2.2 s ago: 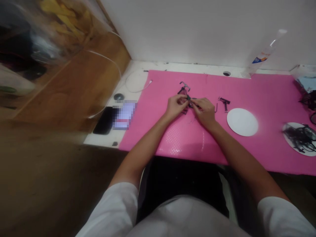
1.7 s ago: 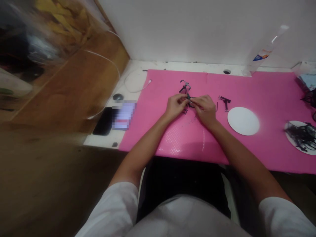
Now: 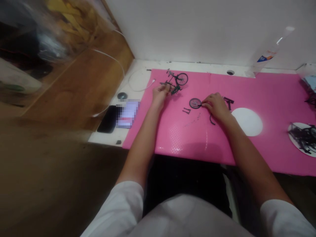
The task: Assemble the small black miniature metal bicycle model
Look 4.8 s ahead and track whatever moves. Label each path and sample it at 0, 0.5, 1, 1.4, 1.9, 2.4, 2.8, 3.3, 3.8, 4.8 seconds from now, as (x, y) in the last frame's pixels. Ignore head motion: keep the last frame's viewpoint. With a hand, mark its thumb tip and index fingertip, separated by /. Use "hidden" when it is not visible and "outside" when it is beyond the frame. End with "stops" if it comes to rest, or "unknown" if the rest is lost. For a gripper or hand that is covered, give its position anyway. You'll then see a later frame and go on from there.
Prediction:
black miniature bicycle frame: (174, 83) (178, 86) (181, 88) (181, 87) (182, 88) (183, 88) (182, 88) (183, 88) (184, 87) (179, 85)
curved black miniature fender: (211, 120) (211, 120) (211, 120) (211, 120) (211, 120) (211, 120) (209, 115) (202, 98) (194, 98) (201, 98)
black miniature rear rack: (229, 102) (225, 98) (216, 100) (215, 101) stops
left hand: (171, 82)/(171, 86) (175, 84)/(175, 89) (179, 87)/(178, 92) (179, 86)/(178, 91) (180, 89)/(179, 92) (179, 89)/(179, 92) (180, 89)/(179, 92) (181, 90)/(180, 92) (185, 89)/(184, 91) (181, 86)/(179, 87)
right hand: (201, 102)/(201, 105) (221, 99)/(226, 98) (213, 98)/(215, 100) (197, 105)/(195, 101) (189, 113)/(187, 110) (211, 97)/(209, 98) (211, 115)/(212, 111) (204, 99)/(203, 98) (201, 98)/(200, 97) (201, 98)/(198, 97)

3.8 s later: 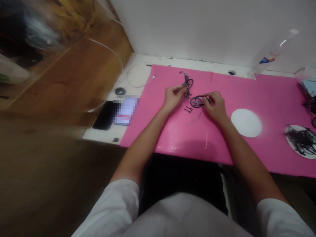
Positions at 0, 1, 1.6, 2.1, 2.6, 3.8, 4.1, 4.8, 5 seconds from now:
black miniature bicycle frame: (187, 85) (181, 83) (183, 83) (184, 84) (183, 85) (188, 88) (189, 89) (191, 90) (191, 90)
curved black miniature fender: (198, 97) (206, 97) (199, 97) (196, 108) (197, 104) stops
left hand: (188, 87)/(187, 90) (184, 84)/(181, 85) (185, 85)/(183, 87) (187, 86)/(184, 88) (186, 86)/(184, 88) (190, 91)/(188, 92) (191, 92)/(189, 93) (193, 94)/(191, 95) (193, 94)/(191, 94)
right hand: (203, 97)/(202, 97) (204, 97)/(200, 96) (200, 99)/(199, 97) (195, 101)/(196, 101) (195, 105)/(194, 104) (196, 102)/(199, 101) (196, 102)/(199, 101) (196, 100)/(197, 100) (197, 100)/(197, 101)

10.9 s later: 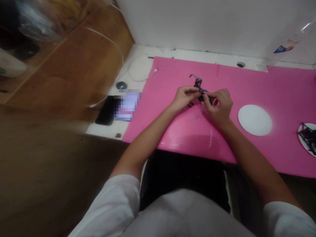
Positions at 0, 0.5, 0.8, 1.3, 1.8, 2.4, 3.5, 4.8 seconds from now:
right hand: (204, 96)/(205, 97) (200, 98)/(202, 95) (197, 102)/(201, 92) (198, 102)/(201, 90) (197, 101)/(199, 93) (198, 101)/(199, 94) (197, 102)/(198, 94) (199, 98)/(201, 95)

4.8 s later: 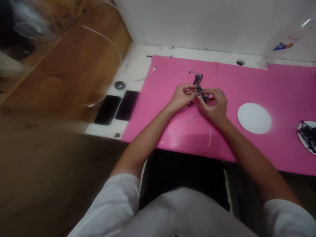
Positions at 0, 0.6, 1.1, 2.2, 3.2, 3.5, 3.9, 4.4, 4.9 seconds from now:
black miniature bicycle frame: (198, 86) (196, 83) (197, 84) (199, 84) (193, 81) stops
curved black miniature fender: (203, 98) (201, 97) (201, 96) (202, 98) hidden hidden hidden hidden (197, 102)
left hand: (200, 92)/(199, 88) (200, 91)/(198, 86) (200, 87)/(198, 85) (201, 89)/(198, 89) (196, 86)/(193, 79) (195, 88)/(193, 80) (196, 87)/(195, 82) (195, 88)/(195, 86) (196, 88)/(195, 85)
right hand: (198, 97)/(200, 94) (197, 98)/(198, 95) (203, 93)/(203, 89) (207, 90)/(207, 89) (200, 95)/(199, 90) stops

